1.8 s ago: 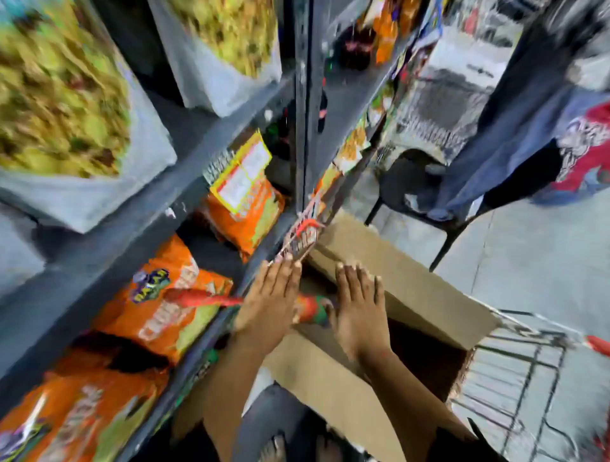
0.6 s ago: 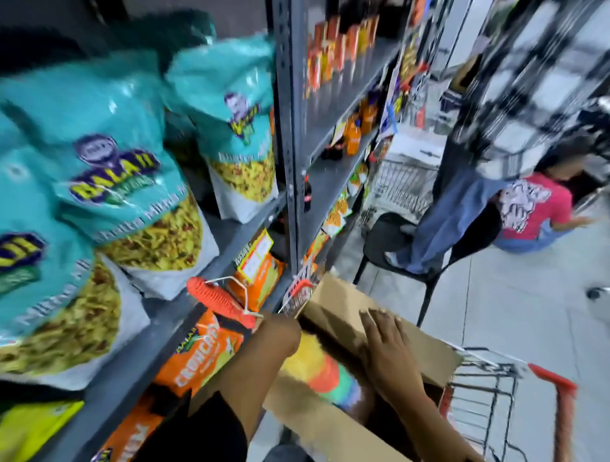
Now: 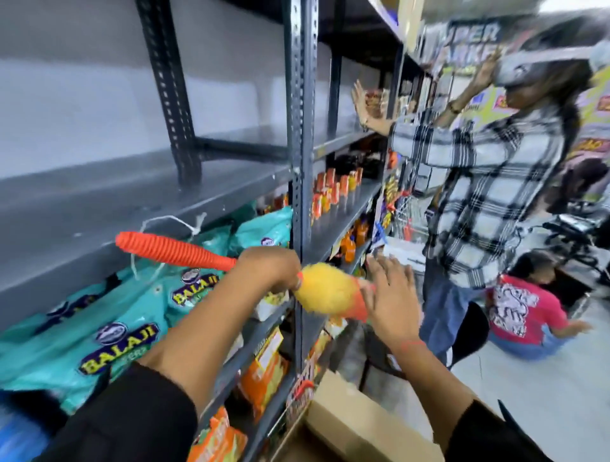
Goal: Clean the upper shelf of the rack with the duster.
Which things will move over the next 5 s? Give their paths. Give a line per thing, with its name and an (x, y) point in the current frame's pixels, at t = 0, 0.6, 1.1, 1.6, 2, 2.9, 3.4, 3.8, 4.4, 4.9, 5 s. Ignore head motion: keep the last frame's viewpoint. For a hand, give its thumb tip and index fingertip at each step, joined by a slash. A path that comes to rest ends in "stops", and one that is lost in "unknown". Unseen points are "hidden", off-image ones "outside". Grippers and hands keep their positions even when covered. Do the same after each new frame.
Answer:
rainbow duster with red handle: (317, 289) (59, 178) (46, 217) outside outside outside outside outside outside hidden hidden
left hand: (297, 280)/(289, 280) outside outside/(4, 227) outside outside outside outside unknown
right hand: (365, 279)/(370, 261) (271, 144)/(280, 121) (116, 155)/(127, 125) (115, 159)/(149, 123) (105, 158)/(138, 116) (109, 162)/(132, 122) outside outside outside unknown

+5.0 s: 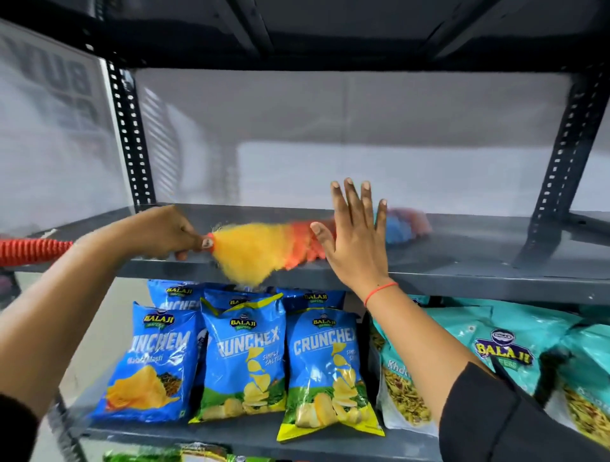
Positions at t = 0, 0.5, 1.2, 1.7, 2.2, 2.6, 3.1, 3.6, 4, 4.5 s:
rainbow duster with red handle: (240, 250) (177, 255) (106, 229) (103, 223) (79, 233) (92, 236) (39, 257) (123, 238) (212, 229) (299, 233)
left hand: (212, 242)/(180, 262) (150, 249)/(113, 266) (60, 231)/(54, 234) (70, 224)/(44, 230) (27, 247)/(10, 259) (38, 250)/(30, 260) outside (87, 235)/(68, 247) (186, 226)/(175, 234) (277, 223)/(261, 234)
right hand: (313, 222)/(335, 182) (227, 222)/(248, 180) (172, 228)/(190, 188) (172, 226)/(192, 187) (168, 232)/(186, 190) (141, 232)/(154, 188) (147, 229)/(165, 189) (211, 216)/(227, 181) (293, 215)/(307, 186) (358, 211)/(372, 189)

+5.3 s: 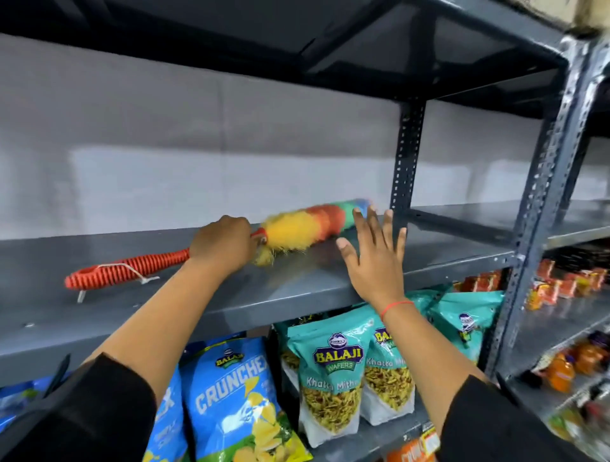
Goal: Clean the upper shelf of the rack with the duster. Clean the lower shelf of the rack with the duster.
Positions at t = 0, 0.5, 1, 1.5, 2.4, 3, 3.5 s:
rainbow duster with red handle: (284, 232) (329, 243) (337, 227) (395, 278) outside outside outside
left hand: (260, 233)/(243, 240) (314, 238)/(294, 249) (319, 226)/(298, 239) (373, 270)/(336, 275) outside outside outside
right hand: (340, 236)/(356, 207) (341, 235)/(361, 203) (353, 234)/(378, 204) (497, 252)/(530, 228) outside outside outside

